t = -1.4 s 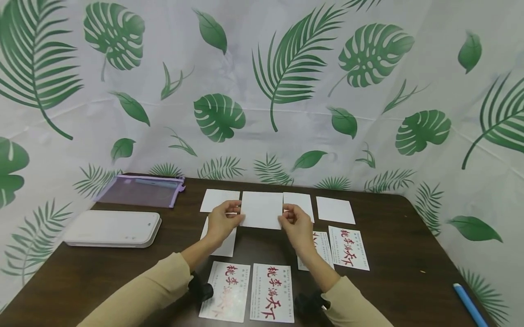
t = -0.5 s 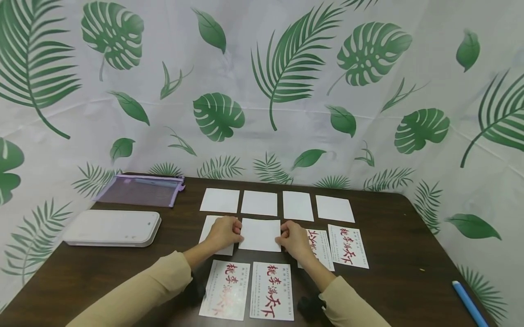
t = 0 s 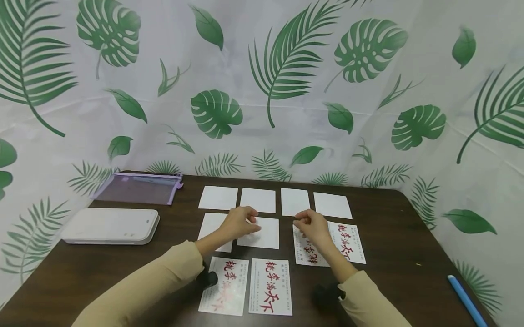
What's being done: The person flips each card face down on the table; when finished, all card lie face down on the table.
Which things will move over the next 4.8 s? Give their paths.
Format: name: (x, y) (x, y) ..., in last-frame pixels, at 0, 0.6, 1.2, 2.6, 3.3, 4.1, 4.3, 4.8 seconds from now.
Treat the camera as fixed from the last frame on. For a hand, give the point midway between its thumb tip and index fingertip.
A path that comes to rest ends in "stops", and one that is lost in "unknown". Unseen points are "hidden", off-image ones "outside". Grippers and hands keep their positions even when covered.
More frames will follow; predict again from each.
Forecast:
white card with red calligraphy on one side: (311, 245) (312, 246) (312, 245) (297, 207) (300, 217) (303, 238) stops
left hand: (261, 222) (296, 231) (298, 234) (294, 201) (287, 216) (290, 239) (290, 240) (299, 227)
right hand: (297, 221) (324, 230) (327, 230) (300, 220) (319, 218) (319, 237) (319, 238) (334, 224)

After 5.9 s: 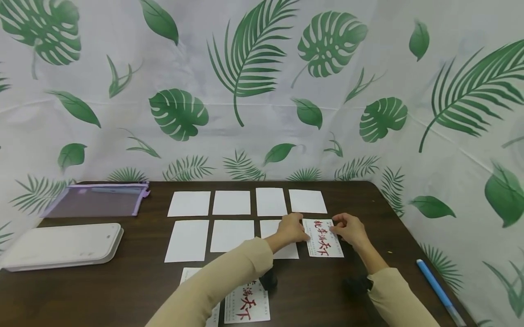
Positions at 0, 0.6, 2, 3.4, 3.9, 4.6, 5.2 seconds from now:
white card with red calligraphy on one side: (323, 238) (323, 237) (311, 212) (316, 216) (321, 230) (321, 236) (320, 235)
left hand: (308, 227) (308, 229) (300, 201) (301, 220) (308, 231) (308, 241) (270, 237)
right hand: (335, 224) (336, 220) (309, 218) (334, 215) (337, 226) (336, 233) (286, 228)

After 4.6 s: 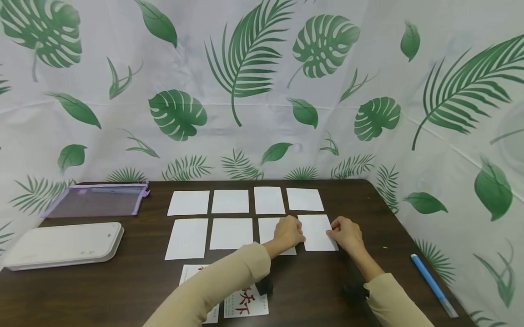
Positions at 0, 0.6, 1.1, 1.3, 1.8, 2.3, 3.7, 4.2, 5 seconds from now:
white card with red calligraphy on one side: (199, 292) (199, 292) (199, 292) (198, 292) (198, 291) (201, 285) (217, 241) (214, 226) (213, 229)
left hand: (305, 237) (268, 233) (201, 262) (191, 268) (186, 273) (188, 265) (206, 224) (211, 215) (199, 230)
right hand: (333, 230) (284, 224) (225, 259) (219, 266) (219, 268) (219, 257) (212, 248) (218, 242) (236, 231)

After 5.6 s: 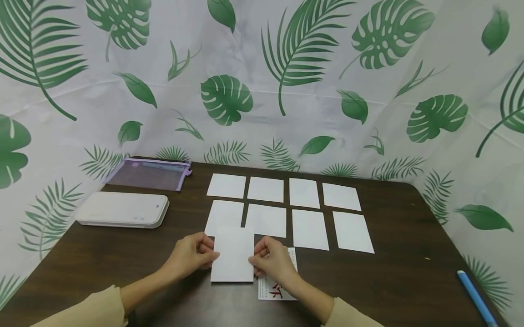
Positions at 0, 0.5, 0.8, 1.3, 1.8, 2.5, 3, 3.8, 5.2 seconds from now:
white card with red calligraphy on one side: (233, 254) (227, 266) stops
white card with red calligraphy on one side: (278, 274) (278, 274) (278, 274) (278, 274) (279, 273) (278, 266) (280, 232) (280, 218) (280, 253)
left hand: (219, 252) (213, 263) (212, 263) (255, 251) (265, 255) (266, 244) (267, 212) (277, 201) (266, 248)
right hand: (254, 257) (251, 267) (251, 267) (294, 249) (295, 252) (296, 244) (289, 226) (291, 223) (299, 256)

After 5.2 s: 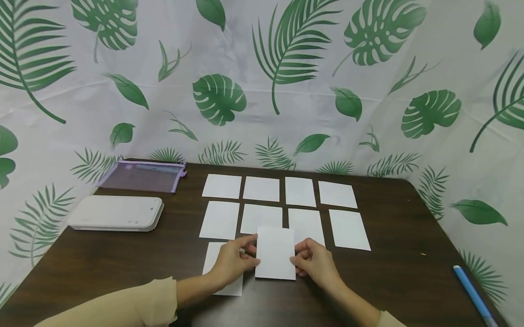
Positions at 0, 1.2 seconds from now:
white card with red calligraphy on one side: (276, 253) (275, 270)
left hand: (261, 249) (259, 265)
right hand: (295, 255) (295, 271)

